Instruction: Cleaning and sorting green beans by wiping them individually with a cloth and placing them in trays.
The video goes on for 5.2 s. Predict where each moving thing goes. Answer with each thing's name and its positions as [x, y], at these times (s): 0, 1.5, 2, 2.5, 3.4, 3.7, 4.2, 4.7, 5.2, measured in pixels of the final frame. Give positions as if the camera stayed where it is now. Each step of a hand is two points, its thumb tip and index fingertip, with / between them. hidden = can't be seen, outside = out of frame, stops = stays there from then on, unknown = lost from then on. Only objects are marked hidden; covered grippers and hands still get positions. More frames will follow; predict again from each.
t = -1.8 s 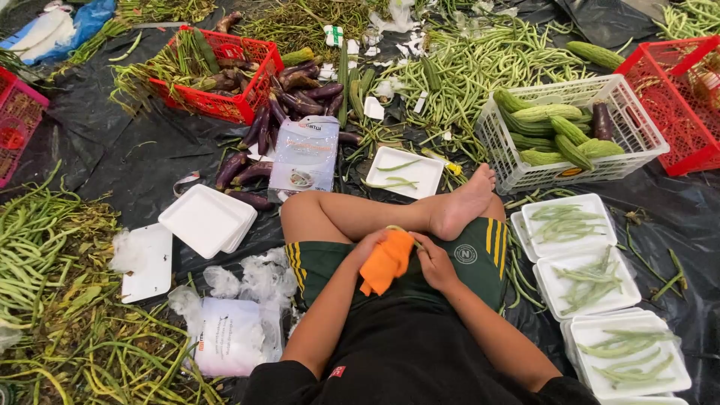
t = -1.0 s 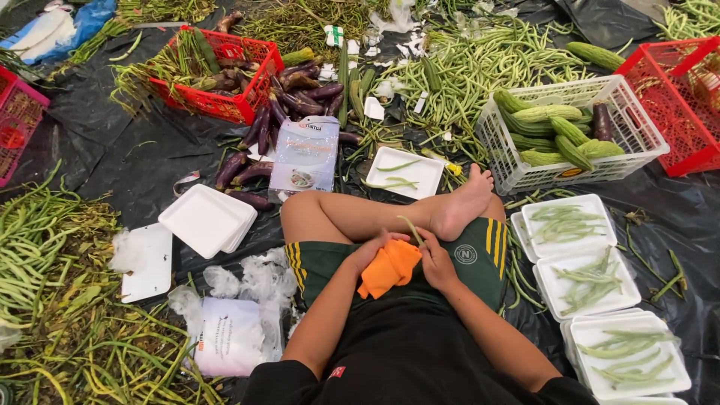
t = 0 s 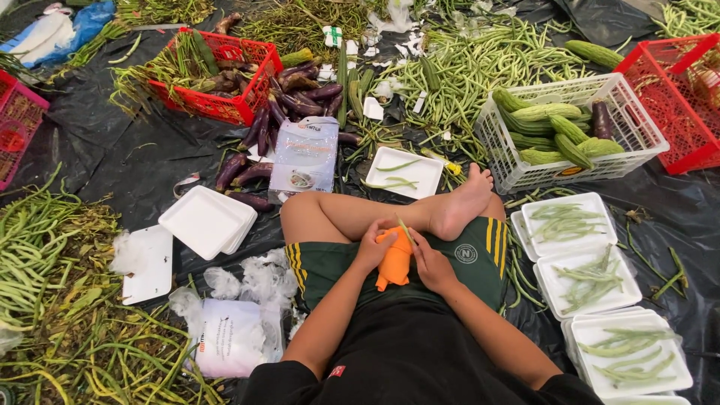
left hand: [398, 232]/[392, 223] [399, 233]/[393, 232] [402, 241]/[397, 234] [400, 238]/[394, 235] [414, 252]/[407, 247] [417, 256]/[408, 251] [398, 237]/[390, 237] [403, 243]/[394, 242] [403, 249]/[407, 234]

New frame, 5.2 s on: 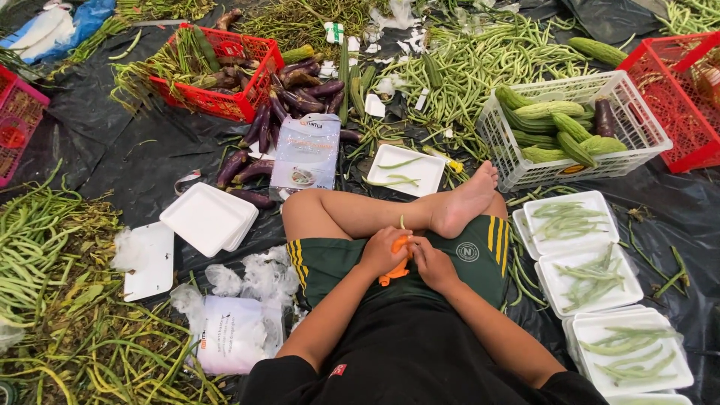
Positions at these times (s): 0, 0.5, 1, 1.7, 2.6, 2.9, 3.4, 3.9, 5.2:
short green bean piece: hidden hidden hidden hidden hidden hidden hidden [428, 243] [480, 242]
right hand: [415, 248]/[410, 241] [410, 251]/[412, 243] [412, 248]/[413, 247] [412, 247]/[414, 248] [416, 248]/[417, 247] [416, 247]/[416, 246] [416, 243]/[414, 241] [428, 244]/[419, 238] [488, 227]/[488, 205]

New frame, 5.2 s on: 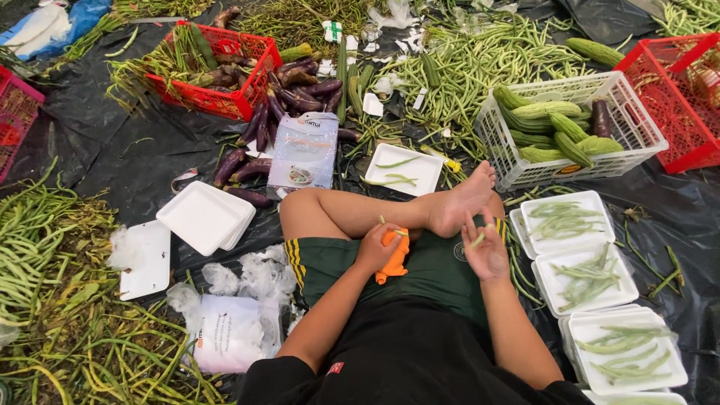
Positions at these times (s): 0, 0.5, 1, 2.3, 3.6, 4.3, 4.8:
green bean: [393, 230] [401, 235] [406, 239] [406, 243] [413, 247] [426, 233] [421, 240]
left hand: [399, 237]/[398, 231] [405, 243]/[406, 236] [411, 250]/[412, 240] [401, 243]/[394, 222] [407, 248]/[407, 237] [404, 243]/[407, 235] [407, 248]/[406, 238]
right hand: [485, 225]/[486, 204] [421, 255]/[422, 235] [413, 252]/[414, 252] [411, 252]/[410, 253] [413, 254]/[414, 247] [424, 244]/[431, 226] [409, 246]/[415, 241]

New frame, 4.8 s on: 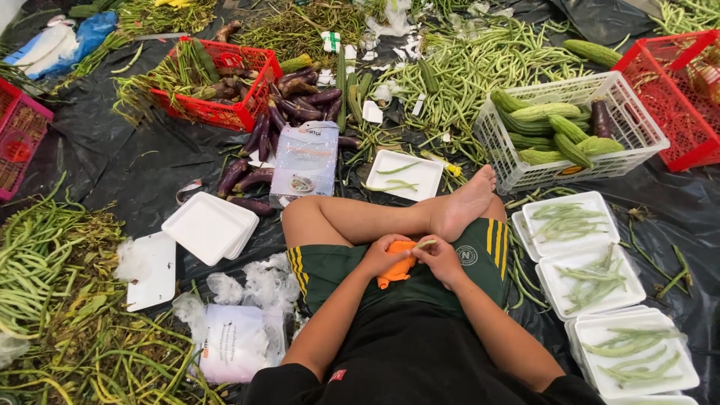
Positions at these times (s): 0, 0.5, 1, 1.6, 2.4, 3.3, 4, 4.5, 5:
green bean: [423, 244] [428, 246] [411, 248] [410, 254] [410, 249] [410, 244] [409, 245] [419, 239] [409, 246]
left hand: [409, 252]/[409, 242] [405, 245]/[406, 238] [403, 247]/[401, 239] [400, 240]/[398, 235] [405, 243]/[399, 235] [399, 239]/[398, 238] [397, 239]/[397, 236] [409, 251]/[403, 240] [403, 243]/[401, 239]

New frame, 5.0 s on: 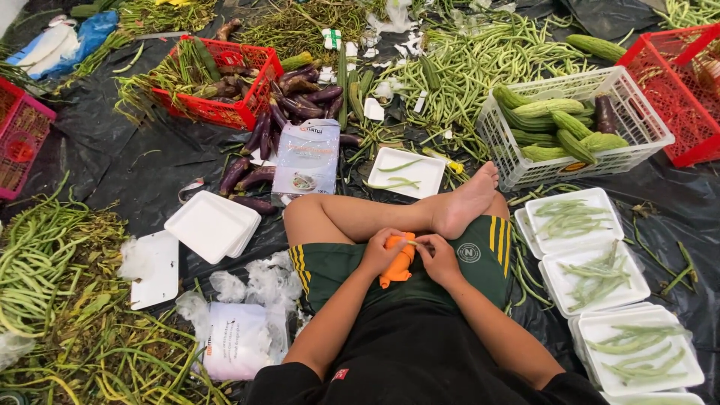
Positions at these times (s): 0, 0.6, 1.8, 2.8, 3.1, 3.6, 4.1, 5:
green bean: [412, 243] [414, 245] [419, 244] [416, 251] [412, 257] [416, 249] [408, 249] [412, 242]
left hand: [406, 241]/[404, 236] [409, 246]/[405, 239] [415, 253]/[408, 239] [400, 238]/[396, 233] [405, 240]/[400, 232] [410, 246]/[402, 234] [397, 233]/[393, 231] [409, 245]/[401, 234]
right hand: [417, 247]/[416, 242] [415, 250]/[413, 244] [417, 253]/[419, 239] [415, 255]/[409, 251] [415, 262]/[409, 258] [412, 254]/[415, 249] [412, 255]/[410, 251] [415, 244]/[418, 239]

